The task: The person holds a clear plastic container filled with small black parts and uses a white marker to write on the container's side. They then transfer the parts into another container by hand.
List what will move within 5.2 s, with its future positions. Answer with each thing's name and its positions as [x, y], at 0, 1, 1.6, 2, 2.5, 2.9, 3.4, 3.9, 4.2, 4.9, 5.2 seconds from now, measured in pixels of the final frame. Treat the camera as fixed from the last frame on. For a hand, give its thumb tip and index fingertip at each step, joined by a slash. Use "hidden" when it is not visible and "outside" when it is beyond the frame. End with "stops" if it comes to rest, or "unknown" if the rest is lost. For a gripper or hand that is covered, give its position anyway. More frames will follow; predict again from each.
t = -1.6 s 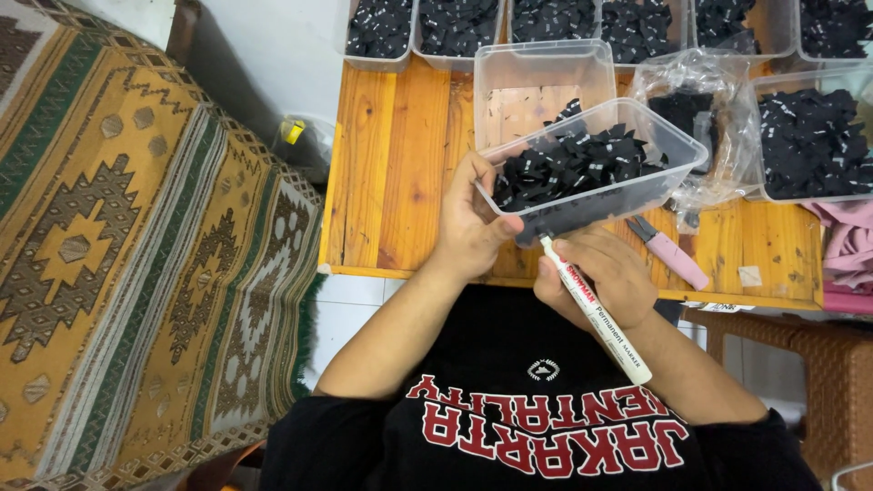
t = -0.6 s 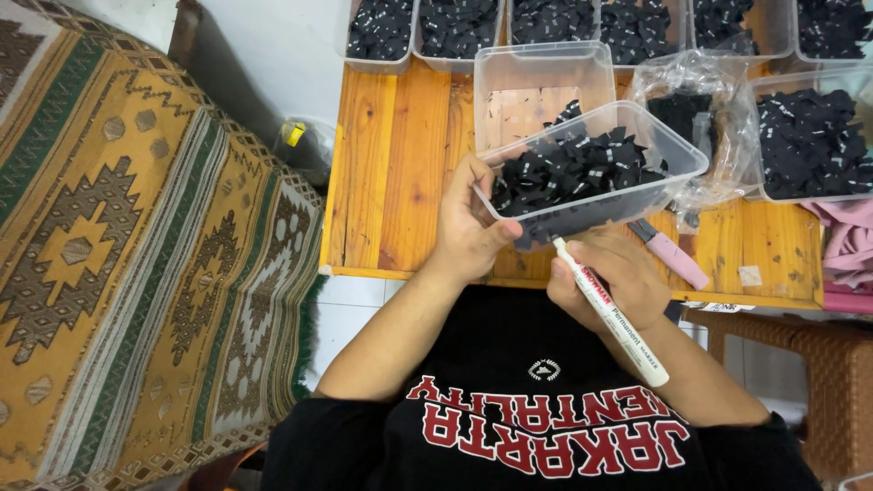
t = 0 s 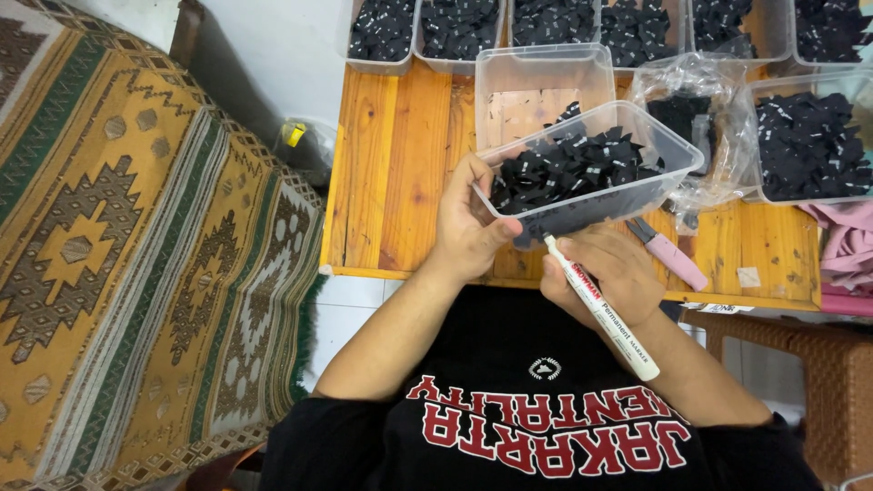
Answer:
white permanent marker: [602, 307] [608, 311] [619, 312] [615, 307] [614, 308] [613, 304] [622, 304] [626, 308] [624, 303] [637, 305] [635, 303]
right hand: [546, 261]/[562, 245] [554, 263]/[570, 250] [566, 262]/[580, 248] [560, 255]/[576, 243] [558, 256]/[574, 244] [560, 253]/[575, 241] [568, 251]/[584, 243] [566, 255]/[582, 247] [569, 248]/[583, 240] [583, 253]/[600, 243] [583, 250]/[600, 241]

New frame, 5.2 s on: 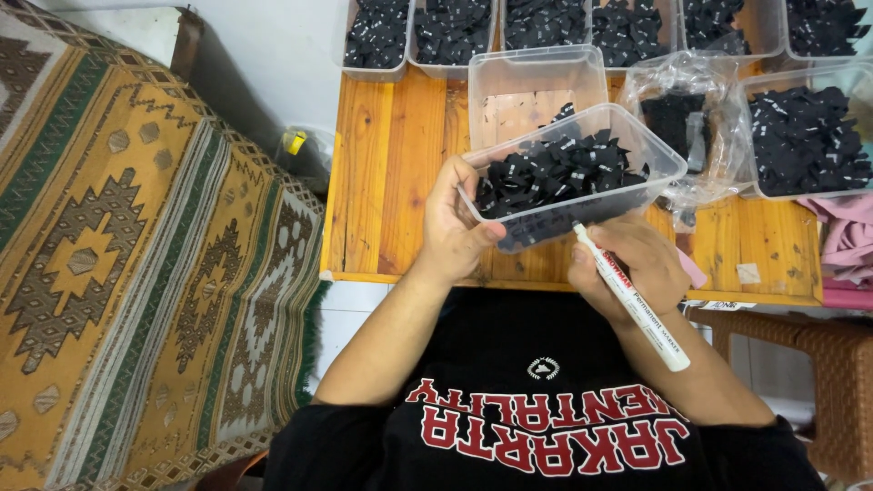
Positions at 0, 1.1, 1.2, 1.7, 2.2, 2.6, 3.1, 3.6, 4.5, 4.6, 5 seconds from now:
clear rectangular tub full of black labels: [569, 176] [380, 158] [377, 160] [397, 167] stops
white permanent marker: [630, 297] [675, 245] [646, 247] [597, 251] [569, 277] [570, 270] [586, 283] [562, 274] [570, 263] [589, 273] [624, 241]
black marker cap: hidden [589, 216] [589, 216] [570, 216] [521, 249] [517, 251] [503, 230] [517, 236] [521, 229] [538, 234] [630, 188]
left hand: [510, 227]/[471, 190] [374, 211]/[328, 204] [377, 217]/[328, 209] [407, 233]/[351, 215] [418, 250]/[393, 199] [513, 256]/[512, 230] [490, 226]/[499, 217] [508, 232]/[513, 221] [517, 233]/[517, 215] [515, 241]/[509, 208] [510, 214]/[517, 183]
right hand: [577, 246]/[593, 237] [645, 202]/[640, 200] [612, 214]/[619, 218] [580, 228]/[572, 222] [530, 260]/[528, 253] [522, 261]/[525, 250] [561, 271]/[565, 255] [533, 258]/[543, 245] [533, 246]/[541, 232] [549, 257]/[558, 249] [644, 251]/[616, 214]

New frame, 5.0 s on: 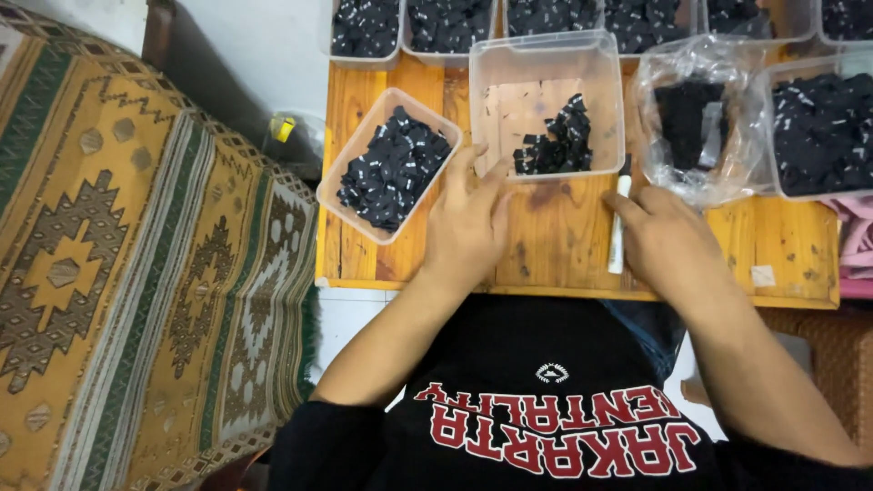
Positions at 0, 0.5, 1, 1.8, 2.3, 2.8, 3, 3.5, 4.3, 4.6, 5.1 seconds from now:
clear rectangular tub full of black labels: [390, 166] [390, 166] [392, 175] [428, 105] [531, 95] [488, 61] [479, 60] stops
clear square tub with a few black labels: [547, 108] [532, 130] [561, 151] stops
left hand: [500, 194]/[507, 161] [508, 224]/[499, 184] [422, 248]/[319, 168] [430, 197]/[356, 96] [514, 189]/[483, 53] [482, 156]/[423, 35] [472, 144]/[417, 31] [472, 151]/[422, 42] [473, 153]/[425, 39] [462, 150]/[416, 39] [473, 144]/[418, 33]
right hand: [639, 230]/[612, 192] [615, 171]/[606, 143] [528, 200]/[527, 182] [605, 144]/[591, 130] [597, 109]/[609, 116] [637, 121]/[621, 122] [571, 181]/[555, 167] [571, 176]/[552, 182] [627, 119]/[615, 128] [614, 165]/[601, 170] [581, 162]/[578, 176]

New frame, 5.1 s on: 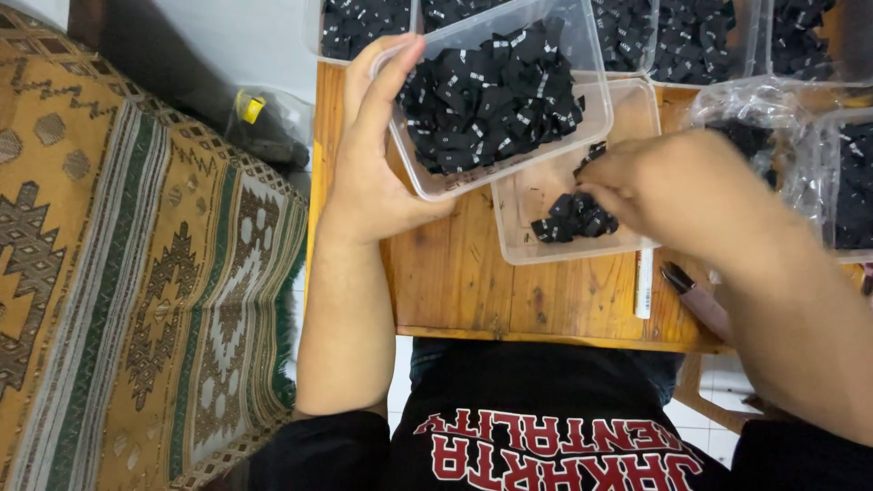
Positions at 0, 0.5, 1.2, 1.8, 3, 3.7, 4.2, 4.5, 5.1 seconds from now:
clear rectangular tub full of black labels: [496, 95] [496, 100] [493, 98] [494, 95] [497, 97] [513, 114] [507, 113] [491, 99] [491, 101]
left hand: [478, 173]/[422, 44] [475, 178]/[426, 51] [473, 175]/[421, 45] [472, 173]/[420, 46] [474, 175]/[426, 47] [490, 186]/[455, 60] [482, 186]/[449, 60] [465, 176]/[416, 45] [468, 180]/[419, 48]
right hand: [588, 186]/[582, 199] [608, 99]/[589, 81] [659, 202]/[650, 220] [589, 178]/[610, 170] [596, 173]/[610, 204] [582, 142]/[580, 123] [629, 128]/[613, 121] [613, 162]/[596, 156] [583, 200]/[594, 212]

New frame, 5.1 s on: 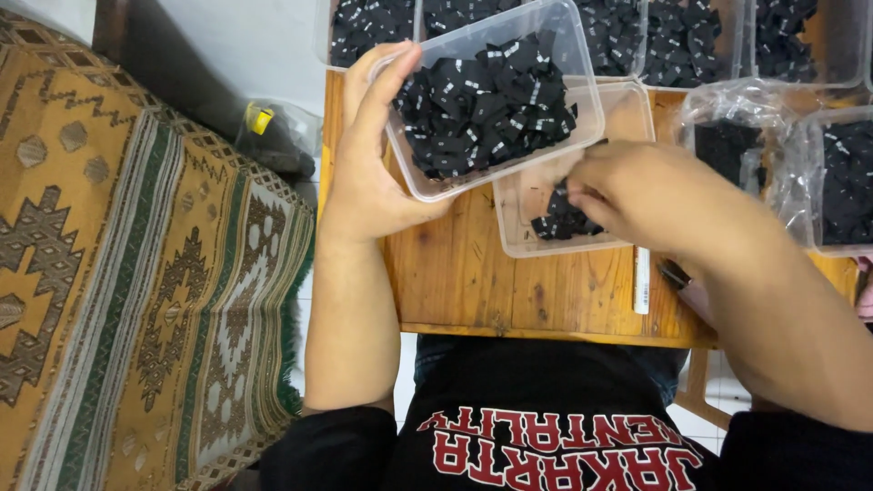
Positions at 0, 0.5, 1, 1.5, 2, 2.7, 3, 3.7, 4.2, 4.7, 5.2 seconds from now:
clear rectangular tub full of black labels: [488, 101] [502, 113] [492, 103] [488, 102] [490, 102] [504, 114] [513, 124] [507, 117] [474, 95] [477, 97] [491, 104]
left hand: [467, 177]/[420, 52] [472, 186]/[440, 61] [470, 175]/[425, 51] [463, 176]/[420, 53] [468, 177]/[422, 55] [471, 184]/[447, 60] [488, 190]/[457, 69] [480, 187]/[444, 65] [454, 166]/[391, 42] [459, 169]/[398, 45] [471, 178]/[421, 51]
right hand: [579, 199]/[591, 211] [587, 144]/[575, 123] [595, 169]/[605, 184] [594, 171]/[608, 170] [587, 176]/[585, 186] [613, 180]/[616, 171] [591, 142]/[610, 128] [617, 77]/[603, 72] [645, 154]/[619, 161] [623, 149]/[616, 166] [607, 165]/[609, 167]

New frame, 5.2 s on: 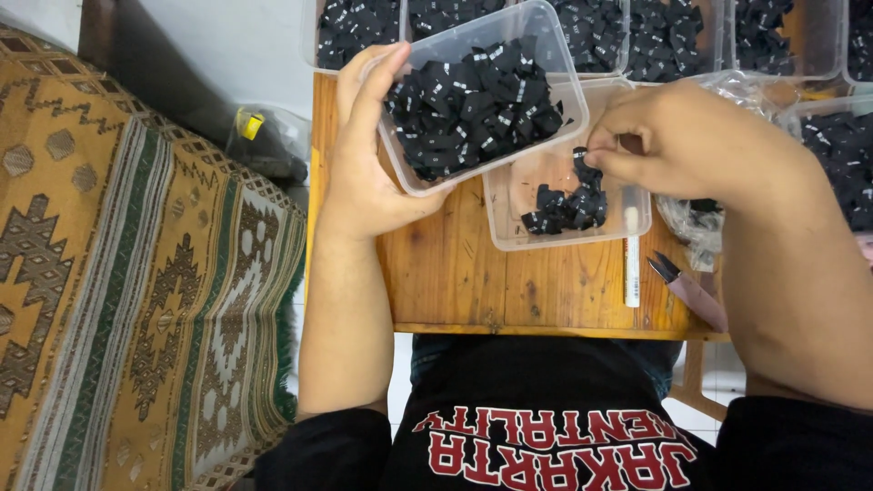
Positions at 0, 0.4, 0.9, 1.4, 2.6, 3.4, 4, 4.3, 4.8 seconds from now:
clear rectangular tub full of black labels: [477, 100] [494, 111] [498, 117] [472, 93] [489, 97] [518, 94] [466, 66] [464, 73] [483, 85]
clear square tub with a few black labels: [566, 170] [566, 170] [566, 170] [566, 170] [566, 170] [566, 170] [565, 162] [559, 196] [547, 228]
left hand: [460, 173]/[407, 49] [472, 182]/[431, 60] [475, 185]/[441, 64] [460, 164]/[395, 40] [465, 169]/[413, 46] [489, 173]/[443, 41] [453, 155]/[366, 26] [460, 152]/[364, 23] [474, 154]/[391, 32]
right hand: [594, 159]/[597, 161] [615, 161]/[613, 162] [588, 128]/[598, 130] [626, 115]/[611, 102] [659, 152]/[630, 110] [811, 146]/outside [546, 230]/[564, 218] [573, 288]/[543, 277] [601, 216]/[560, 210]

